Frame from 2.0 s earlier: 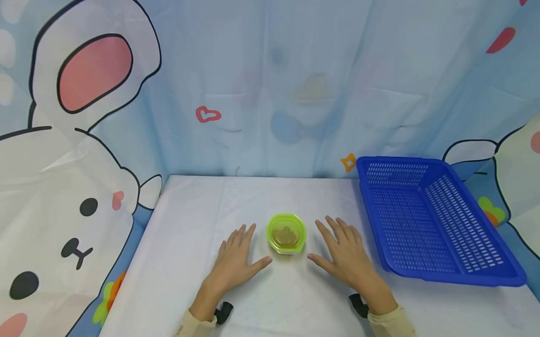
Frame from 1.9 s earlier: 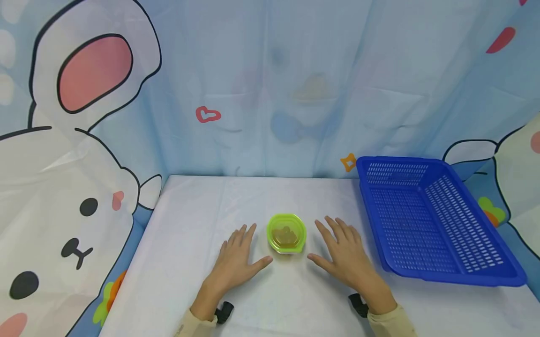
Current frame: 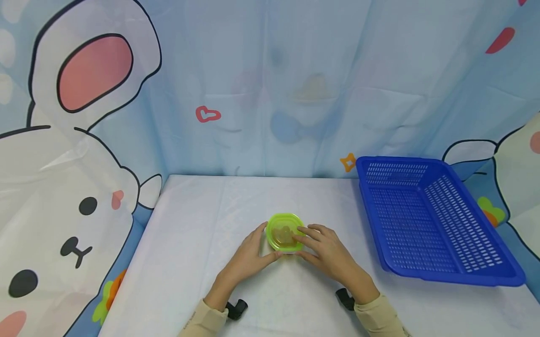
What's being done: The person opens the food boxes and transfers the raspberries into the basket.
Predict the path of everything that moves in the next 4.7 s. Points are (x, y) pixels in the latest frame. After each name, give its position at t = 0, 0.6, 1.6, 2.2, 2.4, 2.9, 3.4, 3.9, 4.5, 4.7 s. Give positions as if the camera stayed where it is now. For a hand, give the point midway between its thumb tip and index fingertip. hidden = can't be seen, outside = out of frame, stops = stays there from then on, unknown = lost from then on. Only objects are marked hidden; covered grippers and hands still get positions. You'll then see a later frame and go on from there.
green plastic lid: (285, 232) (286, 231) (286, 225) (292, 217) (297, 211) (309, 202) (310, 203) (307, 205) stops
right hand: (309, 243) (310, 244) (312, 235) (322, 224) (328, 216) (339, 204) stops

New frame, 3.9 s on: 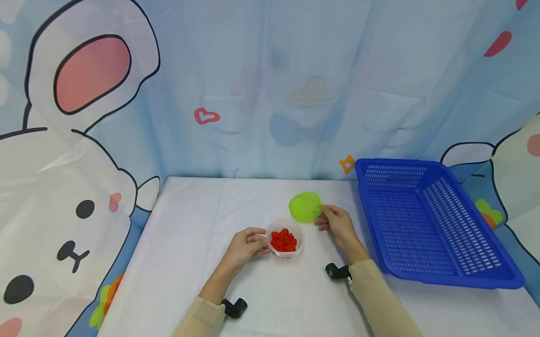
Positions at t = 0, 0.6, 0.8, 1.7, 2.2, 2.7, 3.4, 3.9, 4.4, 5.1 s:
red raspberry: hidden hidden hidden hidden hidden hidden (284, 233) (284, 233) (284, 230) (299, 215)
right hand: (335, 206) (337, 205) (337, 205) (315, 214) (304, 222) (297, 230) (296, 234) (297, 235) (299, 230) (313, 216)

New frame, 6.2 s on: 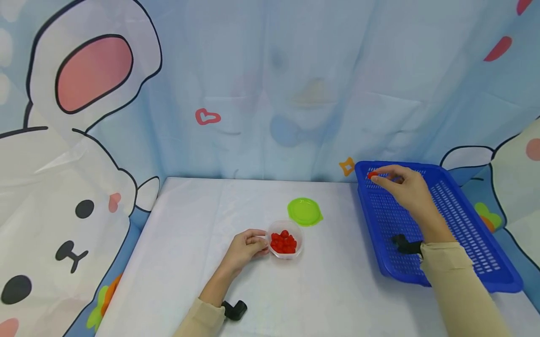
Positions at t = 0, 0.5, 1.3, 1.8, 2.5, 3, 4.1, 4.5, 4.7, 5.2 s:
red raspberry: (372, 175) (384, 186) (383, 198) (378, 207) stops
right hand: (385, 175) (396, 184) (396, 197) (396, 197) (387, 178) (362, 178) (301, 226) (297, 229) (294, 232) (290, 233)

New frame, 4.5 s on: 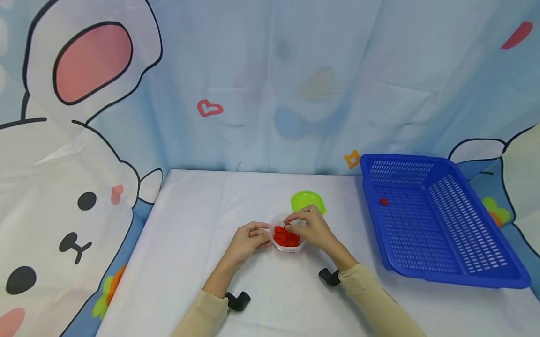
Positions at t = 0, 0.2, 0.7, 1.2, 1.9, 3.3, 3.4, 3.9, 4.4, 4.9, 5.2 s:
red raspberry: hidden hidden hidden (276, 228) (277, 228) (306, 206) (311, 203) (349, 182) (386, 166) (392, 178) (393, 188)
right hand: (300, 224) (298, 226) (293, 227) (293, 226) (294, 225) (323, 203) (328, 200) (366, 179) (401, 164) (409, 174) (409, 186)

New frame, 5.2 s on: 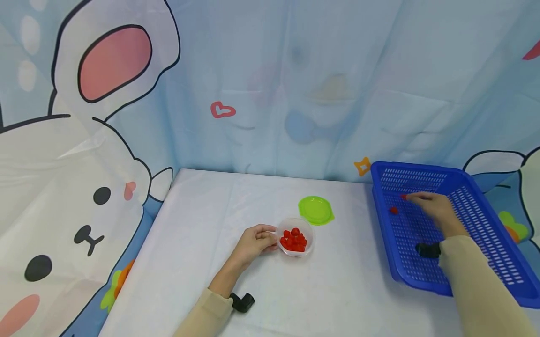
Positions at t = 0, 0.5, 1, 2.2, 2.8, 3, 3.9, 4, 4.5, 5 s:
red raspberry: (404, 197) (403, 206) stops
red raspberry: hidden hidden hidden hidden hidden hidden hidden hidden (289, 239) (295, 229)
right hand: (421, 195) (419, 201) (418, 189) (342, 198) (317, 220) (315, 225) (305, 238) (305, 239) (304, 237) (311, 227)

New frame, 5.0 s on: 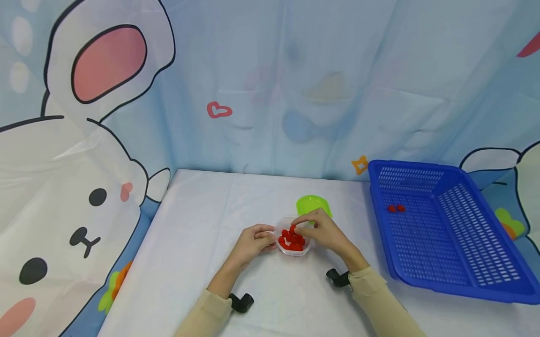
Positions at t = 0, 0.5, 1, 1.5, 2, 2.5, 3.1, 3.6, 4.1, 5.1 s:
red raspberry: (293, 228) (306, 216) (332, 203) (377, 188) (406, 182) (411, 190) (411, 207) (408, 223) stops
right hand: (308, 226) (320, 215) (346, 202) (390, 188) (416, 181) (425, 189) (422, 205) (424, 201) (409, 181) (320, 216)

